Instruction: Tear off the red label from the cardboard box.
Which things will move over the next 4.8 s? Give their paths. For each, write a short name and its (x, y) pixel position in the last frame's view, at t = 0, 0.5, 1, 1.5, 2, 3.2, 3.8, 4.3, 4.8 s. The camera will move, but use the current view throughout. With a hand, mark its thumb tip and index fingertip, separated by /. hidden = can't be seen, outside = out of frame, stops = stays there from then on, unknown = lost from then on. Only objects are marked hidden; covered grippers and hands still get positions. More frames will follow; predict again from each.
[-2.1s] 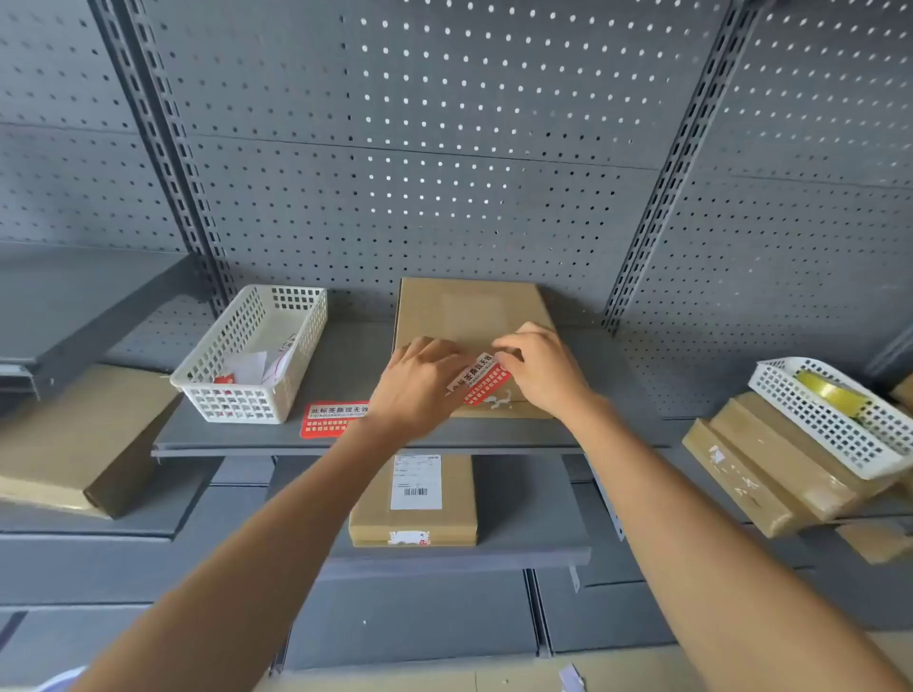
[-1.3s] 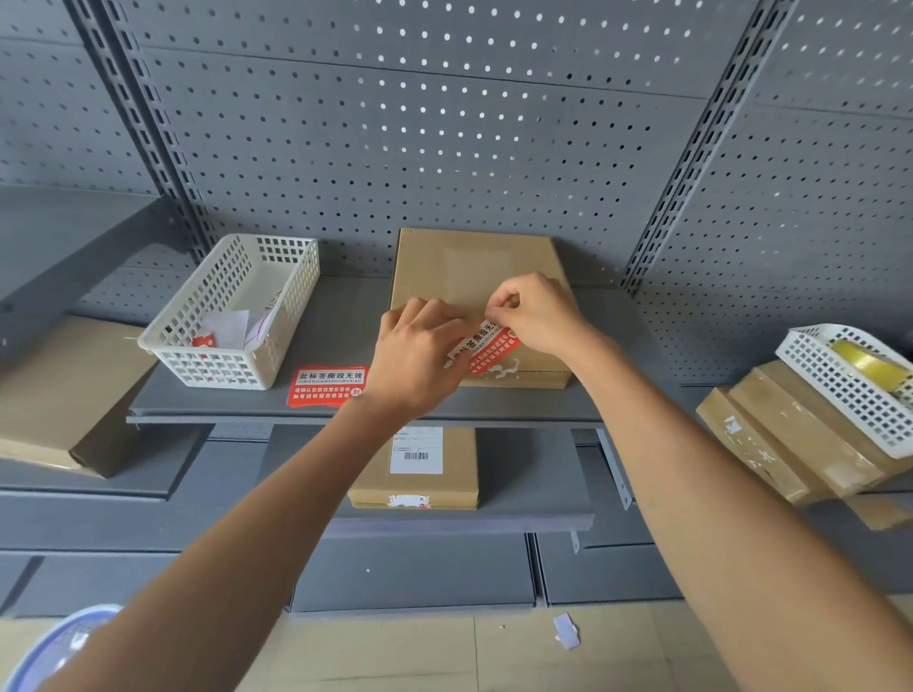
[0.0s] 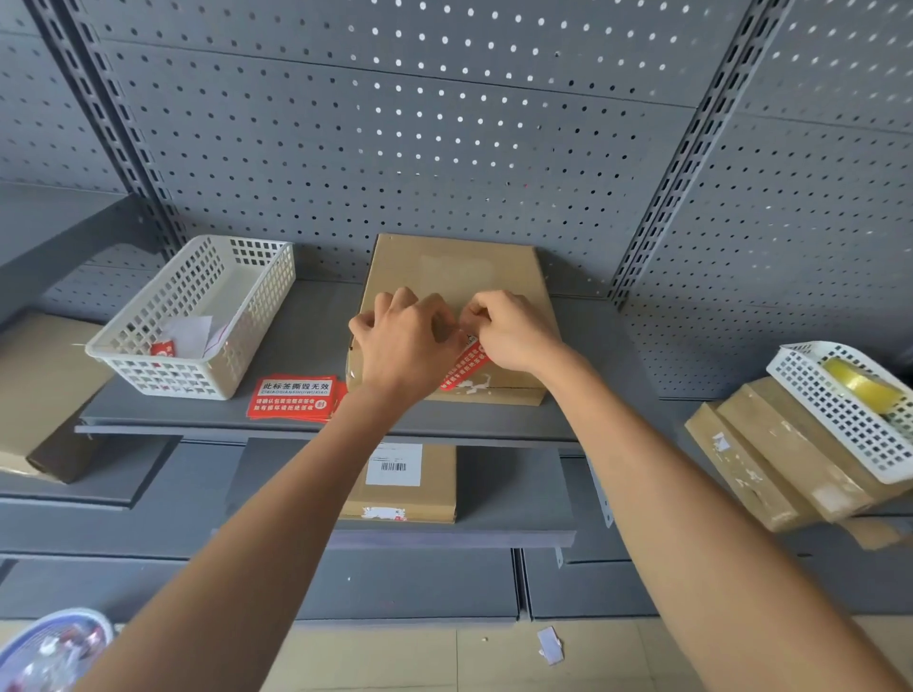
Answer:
left hand: (460, 328)/(450, 328) (450, 316)/(456, 332) (459, 315)/(454, 332) (463, 314)/(456, 314) (470, 323)/(449, 333) (443, 348)/(435, 348) (436, 354)/(433, 348) (431, 358)/(425, 357) (428, 366)/(421, 364)
right hand: (476, 319)/(461, 329) (504, 297)/(486, 295) (473, 341)/(474, 337) (476, 331)/(482, 342) (494, 350)/(497, 343) (483, 342)/(496, 315) (444, 348)/(440, 346) stops

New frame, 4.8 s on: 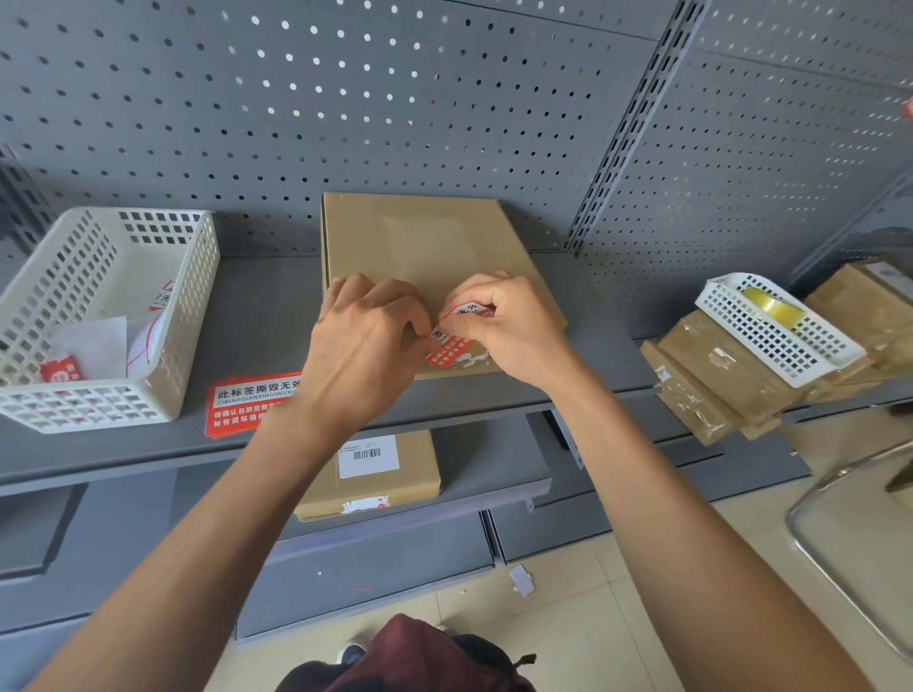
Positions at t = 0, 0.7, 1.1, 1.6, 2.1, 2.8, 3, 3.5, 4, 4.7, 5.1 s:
left hand: (427, 343)/(417, 341) (409, 336)/(412, 344) (414, 340)/(413, 347) (452, 327)/(431, 323) (446, 336)/(436, 335) (455, 330)/(445, 328) (451, 327)/(443, 327) (454, 328)/(446, 327) (457, 327)/(445, 327) (467, 328)/(445, 328) (453, 316)/(445, 323)
right hand: (441, 325)/(437, 323) (439, 323)/(438, 319) (439, 322)/(440, 322) (436, 322)/(437, 319) (475, 329)/(474, 284) (493, 329)/(499, 331) (495, 329)/(500, 329) (479, 329)/(490, 295) (472, 324)/(474, 320) (475, 326)/(476, 327) (473, 327)/(478, 328)

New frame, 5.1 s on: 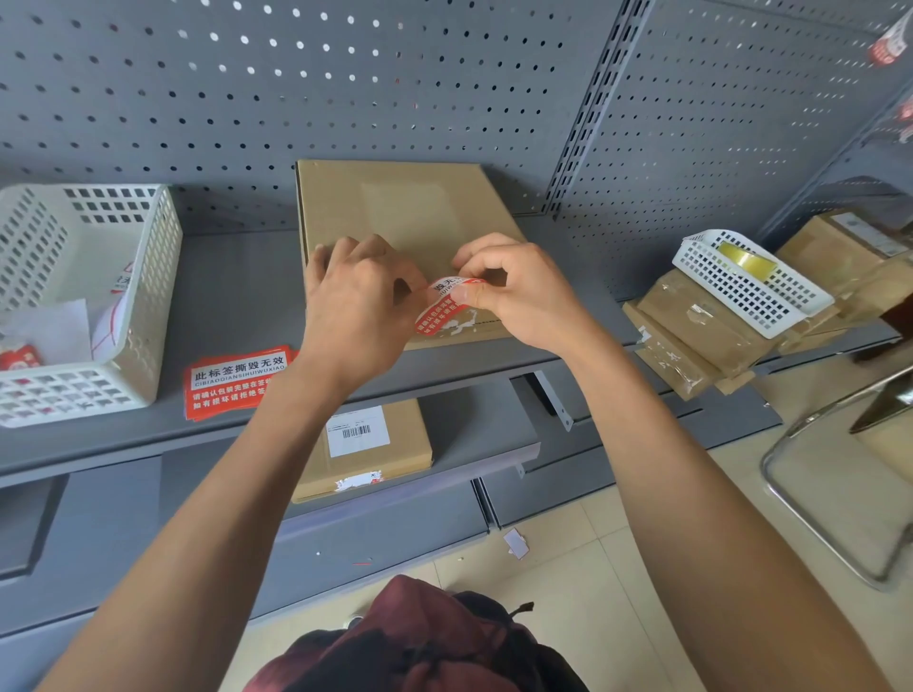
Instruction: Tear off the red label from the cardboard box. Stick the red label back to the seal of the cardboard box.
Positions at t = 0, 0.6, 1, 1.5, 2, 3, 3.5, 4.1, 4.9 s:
red and white seal label: (442, 305) (443, 301) (442, 301) (443, 298) (443, 304) (445, 301) (451, 293) (450, 255) (487, 295)
left hand: (435, 281)/(427, 289) (422, 279)/(424, 290) (421, 278)/(423, 288) (423, 279)/(425, 290) (427, 280)/(425, 291) (424, 280)/(427, 290) (429, 267)/(435, 279) (425, 255)/(421, 268) (448, 279)/(446, 285)
right hand: (456, 291)/(461, 292) (456, 291)/(455, 289) (453, 293)/(451, 289) (455, 302)/(457, 284) (449, 310)/(455, 298) (449, 313)/(448, 302) (456, 296)/(453, 289) (474, 259)/(462, 249) (521, 295)/(525, 295)

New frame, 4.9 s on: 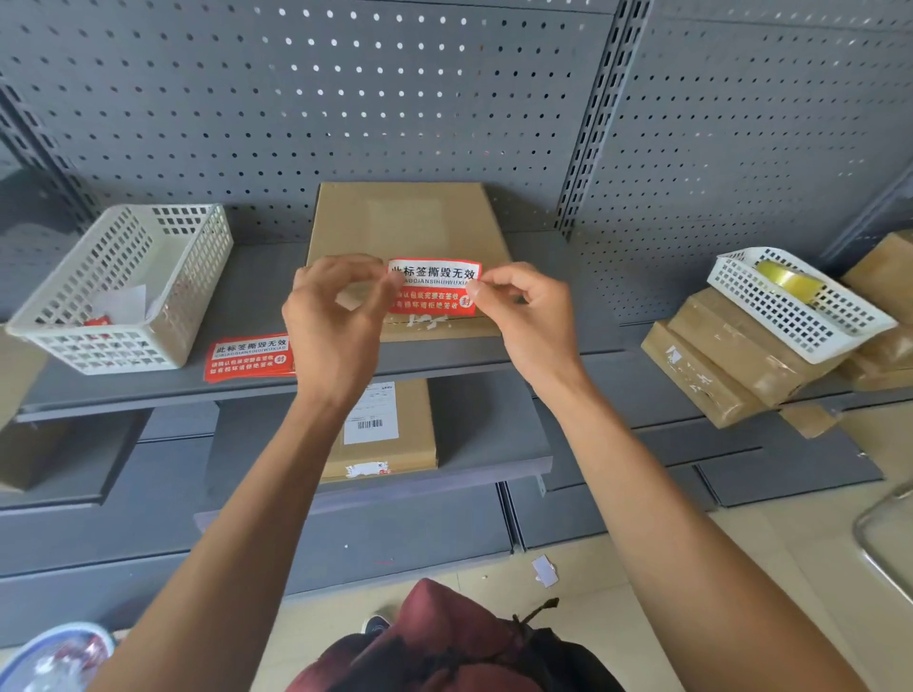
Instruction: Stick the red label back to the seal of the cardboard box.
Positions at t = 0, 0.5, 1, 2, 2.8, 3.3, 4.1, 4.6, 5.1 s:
red and white seal label: (434, 287) (423, 325) (409, 315) (395, 208) (400, 198) (404, 201) (400, 208) stops
large flat cardboard box: (408, 258) (408, 258) (406, 256) (396, 210) (399, 208) (398, 212) stops
left hand: (393, 270)/(395, 276) (386, 313)/(383, 315) (379, 310)/(378, 310) (358, 187)/(362, 213) (366, 169)/(368, 202) (366, 177)/(365, 202) (384, 171)/(353, 193) (365, 178)/(357, 188) (377, 184)/(356, 189)
right hand: (471, 290)/(470, 289) (457, 323)/(456, 322) (436, 315)/(434, 313) (432, 205)/(432, 212) (431, 197)/(438, 209) (442, 194)/(464, 189) (401, 167)/(457, 145) (448, 176)/(459, 150) (391, 185)/(461, 151)

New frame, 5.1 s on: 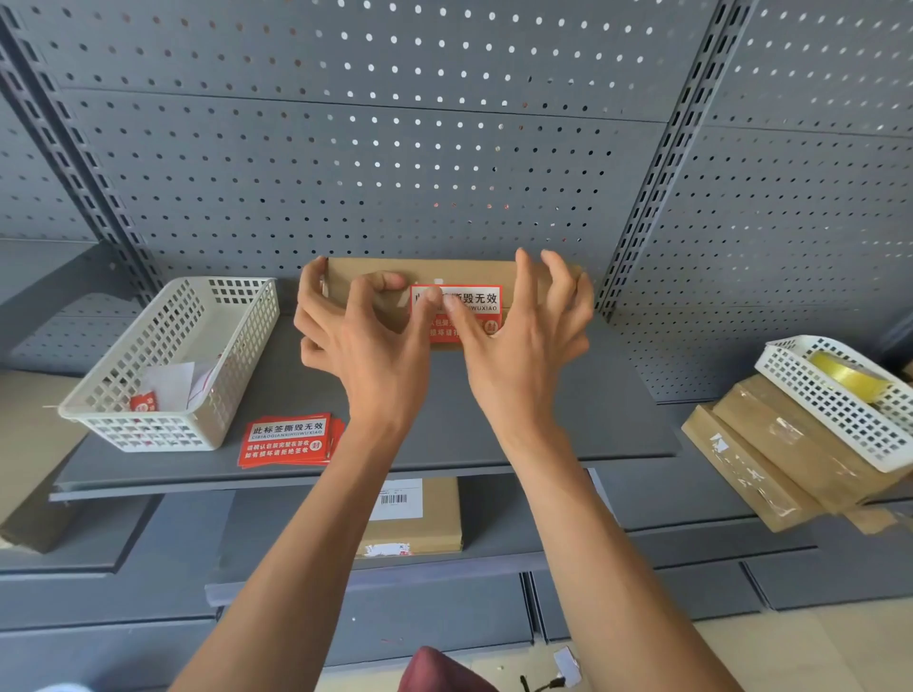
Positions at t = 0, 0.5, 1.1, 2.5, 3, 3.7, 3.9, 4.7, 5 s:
red and white seal label: (455, 314) (457, 314) (467, 311) (468, 310) (469, 313) (469, 315) (471, 315) (472, 324) (470, 323)
left hand: (433, 289)/(412, 292) (419, 305)/(411, 289) (462, 316)/(422, 289) (443, 330)/(421, 287) (427, 324)/(424, 287) (452, 336)/(425, 291) (468, 321)/(424, 291) (455, 296)/(422, 298) (446, 305)/(419, 298)
right hand: (447, 291)/(518, 257) (476, 298)/(517, 252) (470, 305)/(520, 251) (491, 318)/(517, 249) (508, 308)/(520, 257) (485, 335)/(515, 260) (462, 317)/(514, 256) (462, 293)/(519, 262) (488, 299)/(523, 260)

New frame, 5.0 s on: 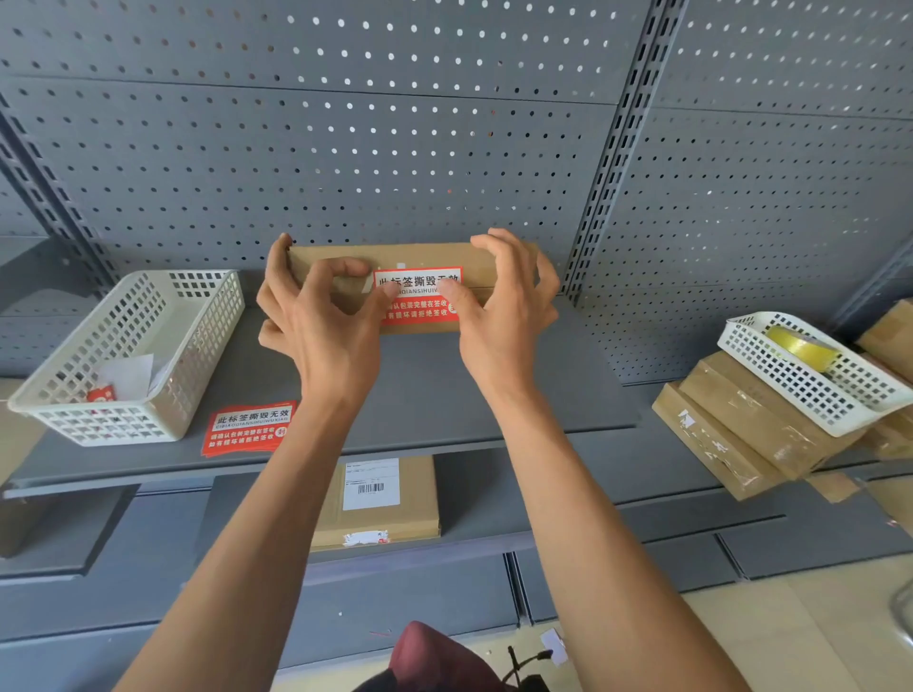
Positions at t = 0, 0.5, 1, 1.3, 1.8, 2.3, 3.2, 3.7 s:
red and white seal label: (418, 297) (420, 301) (415, 306) (419, 305) (417, 311) (417, 316) (418, 392) (418, 392)
large flat cardboard box: (414, 287) (415, 291) (413, 295) (418, 293) (417, 298) (418, 300) (410, 322) (413, 331)
left hand: (400, 284)/(374, 278) (377, 280)/(372, 283) (389, 269)/(365, 292) (382, 280)/(360, 288) (397, 339)/(359, 292) (409, 334)/(360, 299) (354, 412)/(368, 369) (368, 424)/(366, 398)
right hand: (443, 278)/(476, 238) (471, 280)/(477, 244) (444, 264)/(472, 249) (462, 267)/(474, 246) (456, 325)/(468, 254) (428, 335)/(465, 261) (515, 391)/(467, 330) (529, 416)/(464, 357)

